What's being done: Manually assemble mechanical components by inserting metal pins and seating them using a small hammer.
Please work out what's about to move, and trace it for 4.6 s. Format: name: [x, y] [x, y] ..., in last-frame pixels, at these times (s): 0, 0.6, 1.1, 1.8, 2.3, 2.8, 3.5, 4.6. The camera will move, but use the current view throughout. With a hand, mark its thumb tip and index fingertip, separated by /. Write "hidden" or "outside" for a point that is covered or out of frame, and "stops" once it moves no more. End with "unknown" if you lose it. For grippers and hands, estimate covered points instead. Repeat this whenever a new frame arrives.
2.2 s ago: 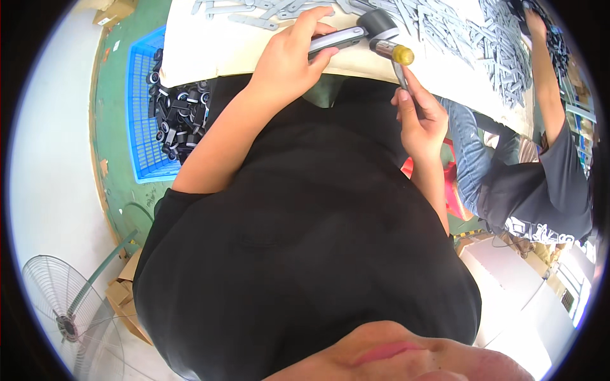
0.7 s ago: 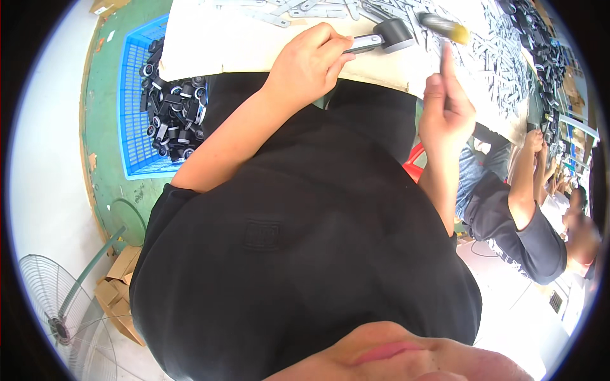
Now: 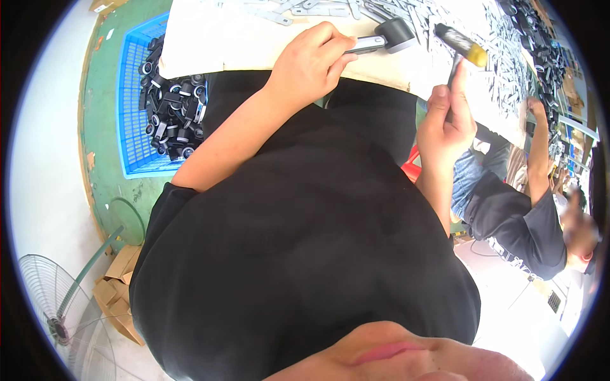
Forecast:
small mallet with yellow and black tips: [458, 52] [451, 48] [401, 44] [374, 49] [414, 37] [469, 54] [458, 46] [478, 45]
black plastic handle with round gauge head: [372, 41] [371, 41] [365, 44] [363, 43] [367, 44] [373, 26] [366, 57] [371, 58]
left hand: [351, 56]/[350, 45] [351, 57]/[350, 44] [354, 60]/[344, 30] [346, 59]/[331, 12] [350, 63]/[344, 38] [377, 43]/outside [355, 60]/[364, 46] [361, 65]/[360, 53]
right hand: [441, 87]/[456, 62] [437, 86]/[449, 60] [411, 88]/[405, 53] [390, 87]/[377, 54] [403, 76]/[413, 46] [446, 66]/[444, 67] [436, 61]/[433, 61] [481, 66]/[485, 69]

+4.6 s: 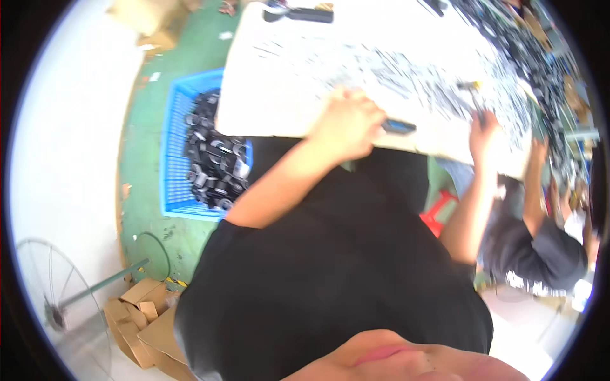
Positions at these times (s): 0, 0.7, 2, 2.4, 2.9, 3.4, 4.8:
small mallet with yellow and black tips: [471, 91] [460, 133] [412, 96] [403, 101] [402, 104] [455, 129] [416, 125]
black plastic handle with round gauge head: [383, 124] [386, 122] [379, 120] [383, 126] [360, 121] [364, 121] [374, 111]
flat grey cover strip: hidden [410, 126] [388, 118] [388, 121] [394, 124] [397, 126] [361, 119]
left hand: [375, 130]/[374, 120] [394, 131]/[410, 102] [378, 121]/[375, 113] [376, 123]/[373, 114] [383, 130]/[386, 122] [379, 129]/[383, 128] [356, 121]/[358, 117]
right hand: [475, 111]/[480, 112] [424, 136]/[420, 119] [407, 117]/[405, 116] [401, 121]/[400, 119] [399, 123]/[397, 119] [448, 153]/[449, 132] [417, 148]/[419, 128]

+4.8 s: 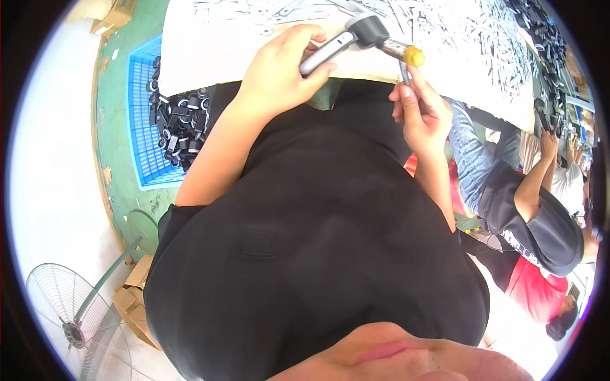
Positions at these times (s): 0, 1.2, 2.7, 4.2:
small mallet with yellow and black tips: [400, 58] [434, 23] [425, 17] [441, 30]
flat grey cover strip: [326, 52] [337, 41] [337, 43] hidden
left hand: [319, 56]/[322, 50] [329, 57]/[327, 47] [326, 58]/[324, 43] outside
right hand: [401, 87]/[404, 63] [423, 60]/[431, 28] [423, 43]/[426, 27] [422, 49]/[417, 38]

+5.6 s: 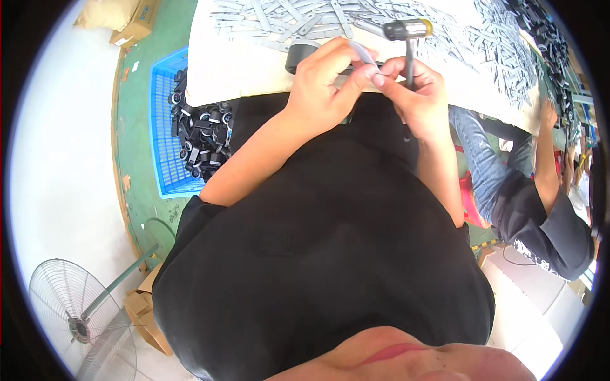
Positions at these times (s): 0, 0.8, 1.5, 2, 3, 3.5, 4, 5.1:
small mallet with yellow and black tips: [408, 39] [411, 32] [382, 41] [376, 38] [399, 65] [416, 65] [392, 63] [445, 44]
black plastic handle with round gauge head: [329, 63] [332, 68] [347, 69] [337, 62] [321, 67] [314, 79] [348, 62] [354, 58]
flat grey cover strip: [365, 57] [354, 60] [359, 64] [367, 61] [356, 65] [357, 84] [328, 58] [345, 57]
left hand: [374, 70]/[369, 61] [342, 73]/[340, 47] [345, 73]/[341, 64] [354, 72]/[353, 61] [343, 76]/[341, 64] [334, 91]/[347, 73] [330, 74]/[321, 48] [335, 70]/[336, 58]
right hand: [377, 79]/[378, 73] [380, 57]/[381, 60] [377, 59]/[377, 59] [374, 57]/[375, 60] [404, 95]/[404, 70] [411, 97]/[418, 73] [400, 97]/[396, 67] [428, 84]/[439, 50]

